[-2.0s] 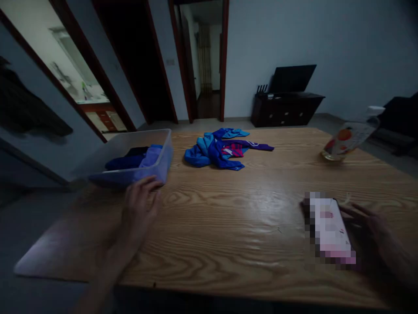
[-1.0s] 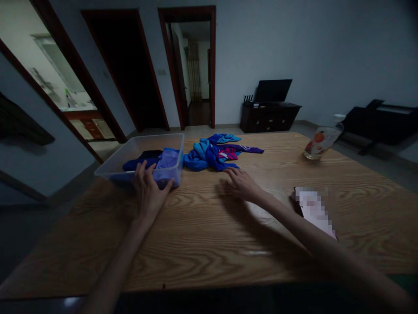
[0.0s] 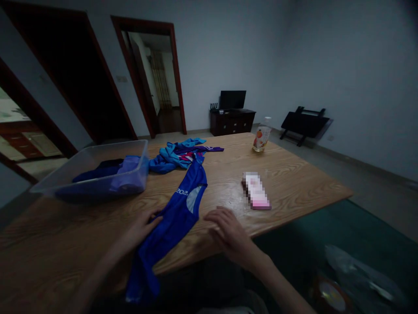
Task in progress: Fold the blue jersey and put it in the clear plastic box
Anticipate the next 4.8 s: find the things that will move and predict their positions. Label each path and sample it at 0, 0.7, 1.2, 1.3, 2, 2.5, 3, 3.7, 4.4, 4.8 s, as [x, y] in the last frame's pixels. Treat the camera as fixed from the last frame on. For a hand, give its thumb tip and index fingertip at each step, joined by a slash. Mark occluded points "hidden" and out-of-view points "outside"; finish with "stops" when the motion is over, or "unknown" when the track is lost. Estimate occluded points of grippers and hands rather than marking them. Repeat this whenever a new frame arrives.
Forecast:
blue jersey: [173, 218] [153, 203] [163, 215] [178, 229] [187, 229] [184, 221] [176, 233] [175, 238] stops
left hand: [162, 215]/[167, 209] [163, 211]/[162, 203] [165, 230]/[170, 224] [178, 257]/[184, 245] [168, 235]/[171, 221] [169, 240]/[180, 225] unknown
right hand: [213, 231]/[204, 223] [241, 203]/[238, 192] [216, 222]/[209, 217] [213, 227]/[207, 220] [199, 236]/[194, 218] [194, 238]/[195, 227] [199, 236]/[196, 227] [199, 240]/[197, 229] [200, 240]/[198, 231] [195, 236]/[198, 230]

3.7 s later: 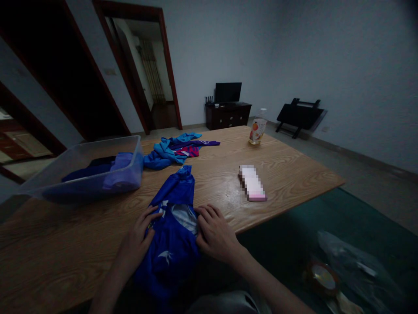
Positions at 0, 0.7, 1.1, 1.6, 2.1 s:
left hand: [153, 225]/[161, 216] [158, 223]/[163, 216] [149, 224]/[160, 216] [140, 230]/[142, 214] [120, 255]/[132, 234]
right hand: [197, 234]/[194, 224] [197, 234]/[196, 226] [193, 230]/[196, 225] [195, 229]/[195, 224] [211, 197]/[216, 205]

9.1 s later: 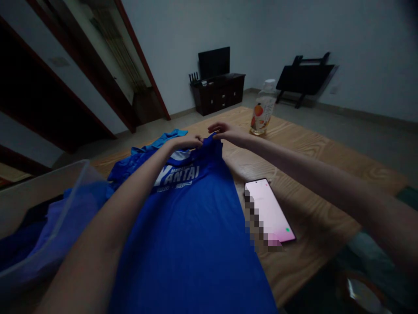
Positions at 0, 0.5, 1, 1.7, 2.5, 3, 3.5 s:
blue jersey: [189, 231] [182, 225] [193, 215] [189, 223] [195, 227] stops
right hand: [213, 139]/[209, 130] [213, 155]/[208, 150] [222, 135]/[224, 133] [213, 144]/[213, 136] [204, 162]/[202, 162] unknown

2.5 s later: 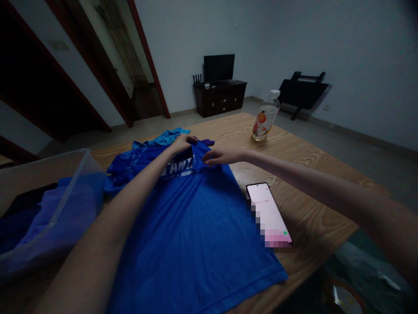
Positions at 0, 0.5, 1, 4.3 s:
blue jersey: [193, 227] [191, 227] [189, 227] [182, 250]

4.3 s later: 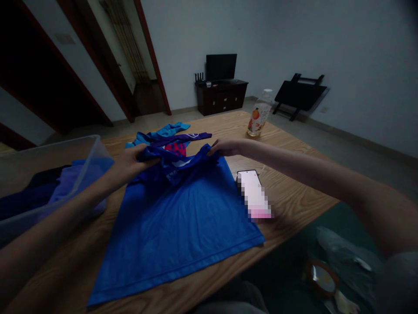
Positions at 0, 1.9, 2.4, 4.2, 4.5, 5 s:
blue jersey: [180, 218] [180, 226] [184, 226] [157, 242] [167, 234] [160, 245]
left hand: [160, 160]/[161, 154] [129, 229]/[145, 222] [131, 191]/[133, 187] [131, 259]/[145, 234] [174, 255]/[171, 221] [166, 295]/[161, 259]

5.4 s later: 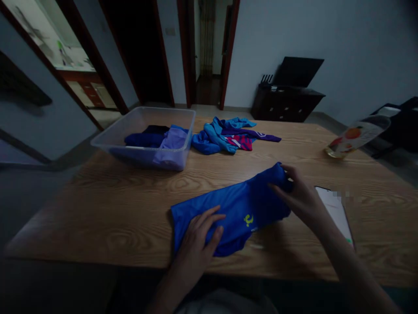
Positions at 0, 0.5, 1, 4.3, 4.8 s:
blue jersey: [232, 212] [212, 217] [212, 217] [154, 133] [154, 133]
purple and pink garment: [245, 138] [245, 138] [245, 138] [244, 138] [263, 111]
left hand: [220, 225]/[225, 216] [183, 206]/[174, 187] [217, 229]/[225, 208] [242, 129]/[238, 126] [264, 76]/[266, 92]
right hand: [270, 183]/[276, 166] [186, 253]/[173, 237] [236, 217]/[241, 223] unknown

